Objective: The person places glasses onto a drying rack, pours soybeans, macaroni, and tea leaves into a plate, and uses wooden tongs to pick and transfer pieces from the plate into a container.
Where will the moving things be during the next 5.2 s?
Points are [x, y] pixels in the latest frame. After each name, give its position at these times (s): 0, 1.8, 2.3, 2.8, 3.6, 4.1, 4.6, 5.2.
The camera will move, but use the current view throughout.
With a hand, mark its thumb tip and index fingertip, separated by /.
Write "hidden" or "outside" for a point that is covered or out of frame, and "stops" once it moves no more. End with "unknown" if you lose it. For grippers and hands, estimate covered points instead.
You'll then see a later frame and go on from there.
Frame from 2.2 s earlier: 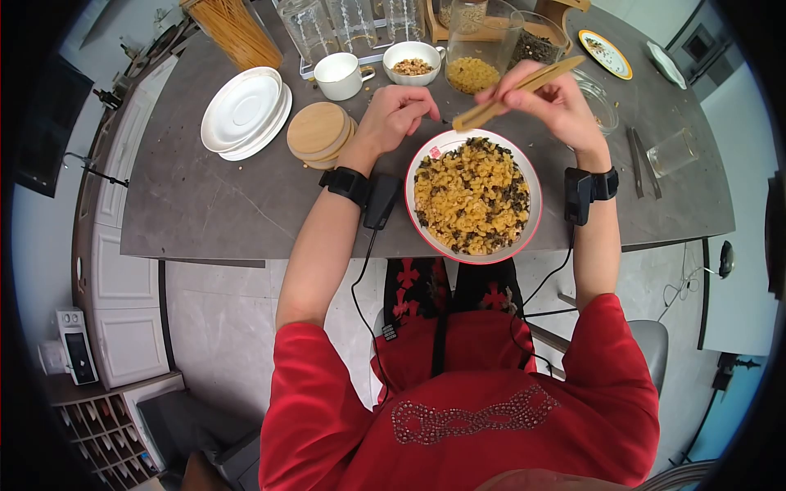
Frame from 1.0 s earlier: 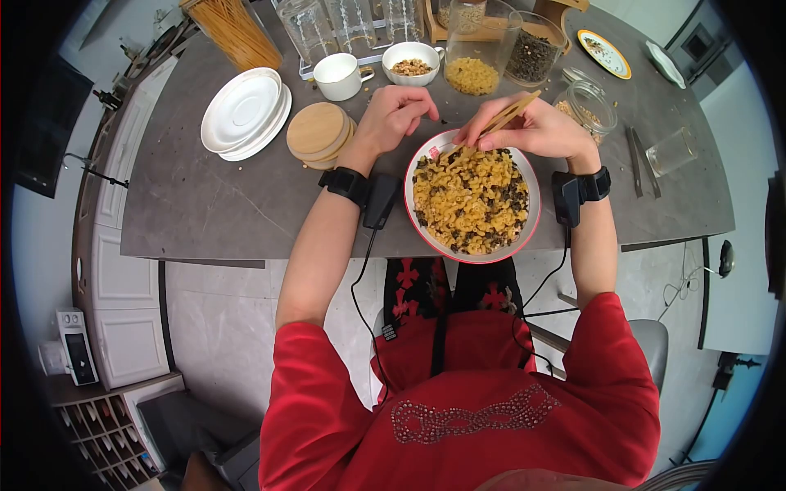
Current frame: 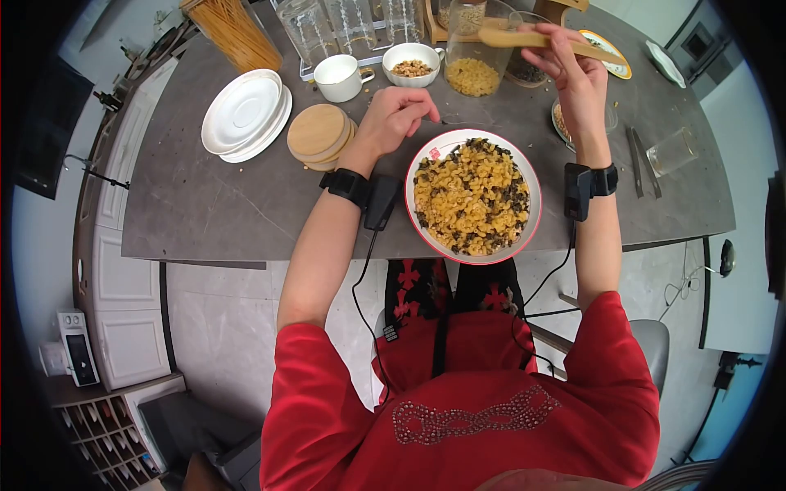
wooden tongs: [553, 44] [495, 139] [489, 146] [494, 140] [486, 147] [586, 73] [613, 77] [492, 141]
right hand: [555, 36]/[539, 27] [486, 161]/[473, 156] [480, 169]/[468, 165] [484, 160]/[476, 156] [476, 170]/[468, 166] [592, 63]/[578, 62] [621, 56]/[604, 55] [483, 158]/[471, 152]

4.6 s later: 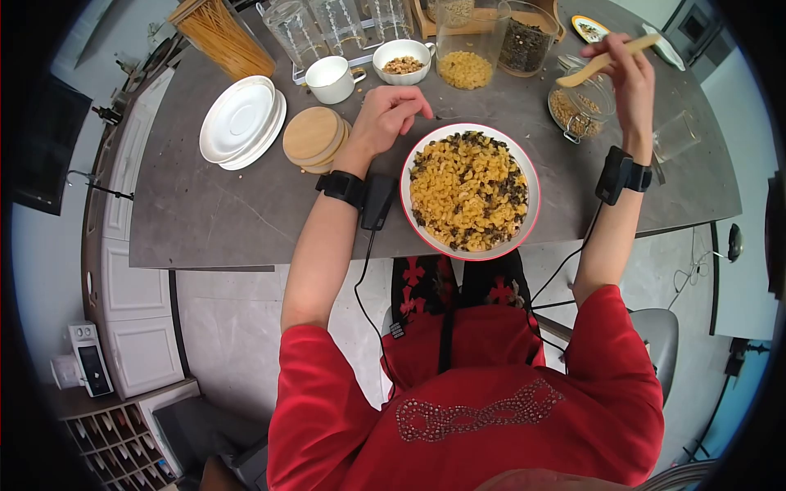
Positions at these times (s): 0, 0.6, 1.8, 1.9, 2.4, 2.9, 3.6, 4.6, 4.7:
wooden tongs: [607, 59] [484, 131] [533, 8] [529, 10] [478, 119] [461, 127] [531, 9] [465, 125] [470, 116]
right hand: [613, 37]/[596, 37] [475, 150]/[463, 145] [533, 5]/outside [532, 5]/outside [473, 131]/[462, 131] [451, 136]/[443, 137] [543, 6]/outside [458, 136]/[453, 139] [463, 123]/[460, 128]

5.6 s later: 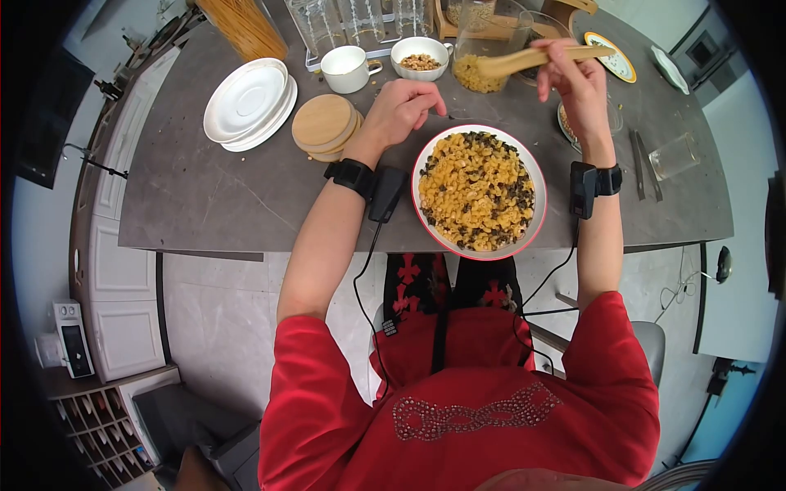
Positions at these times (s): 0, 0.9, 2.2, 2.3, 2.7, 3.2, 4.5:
wooden tongs: [544, 56] [483, 133] [489, 152] [485, 159] [478, 163] [514, 114] [492, 129]
right hand: [549, 48]/[532, 46] [473, 147]/[464, 143] [480, 175]/[467, 164] [477, 187]/[462, 173] [470, 190]/[460, 179] [503, 126]/[494, 116] [479, 141]/[474, 132]

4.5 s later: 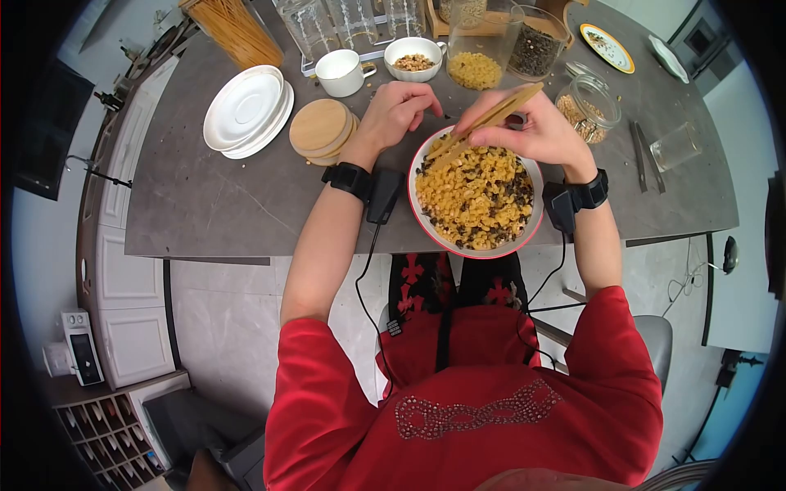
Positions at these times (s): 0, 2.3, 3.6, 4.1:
wooden tongs: [484, 124] [482, 128] [478, 128] [476, 138]
right hand: [471, 137]/[466, 128] [469, 147]/[461, 139] [468, 149]/[456, 141] [469, 159]/[459, 152]

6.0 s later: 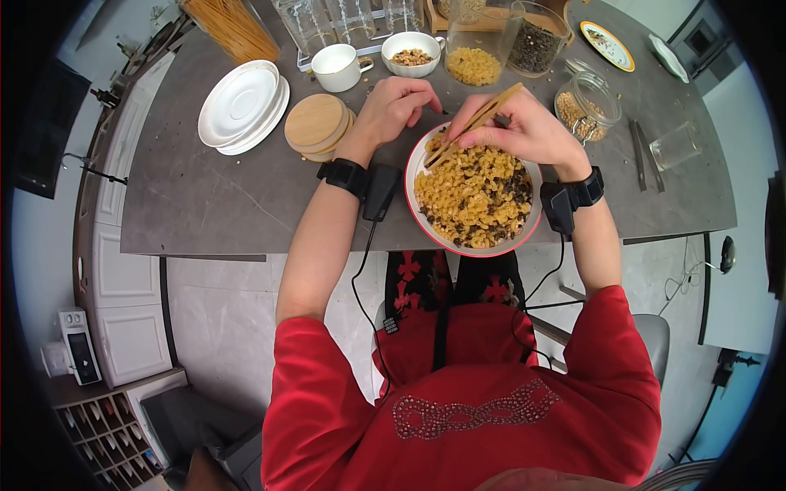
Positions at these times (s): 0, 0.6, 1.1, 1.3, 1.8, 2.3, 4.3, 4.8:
wooden tongs: [474, 123] [482, 119] [482, 124] [485, 122] [480, 127] [475, 123] [484, 114] [494, 107]
right hand: [462, 146]/[455, 137] [472, 137]/[465, 128] [471, 146]/[461, 140] [476, 142]/[465, 135] [475, 148]/[461, 143] [466, 144]/[460, 137] [474, 129]/[466, 119] [483, 117]/[475, 108]

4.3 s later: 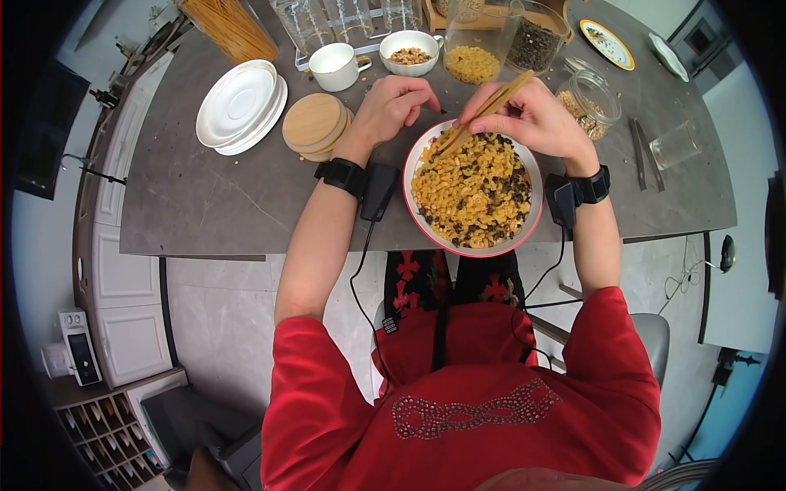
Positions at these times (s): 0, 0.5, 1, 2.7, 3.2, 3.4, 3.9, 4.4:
wooden tongs: [483, 113] [492, 106] [480, 115] [544, 57] [510, 88] [508, 88] [504, 94] [586, 35]
right hand: [472, 129]/[464, 118] [481, 116]/[473, 107] [465, 134]/[461, 127] [537, 48]/[531, 41] [495, 94]/[490, 92] [495, 94]/[489, 91] [490, 104]/[486, 100] [575, 31]/[570, 23]

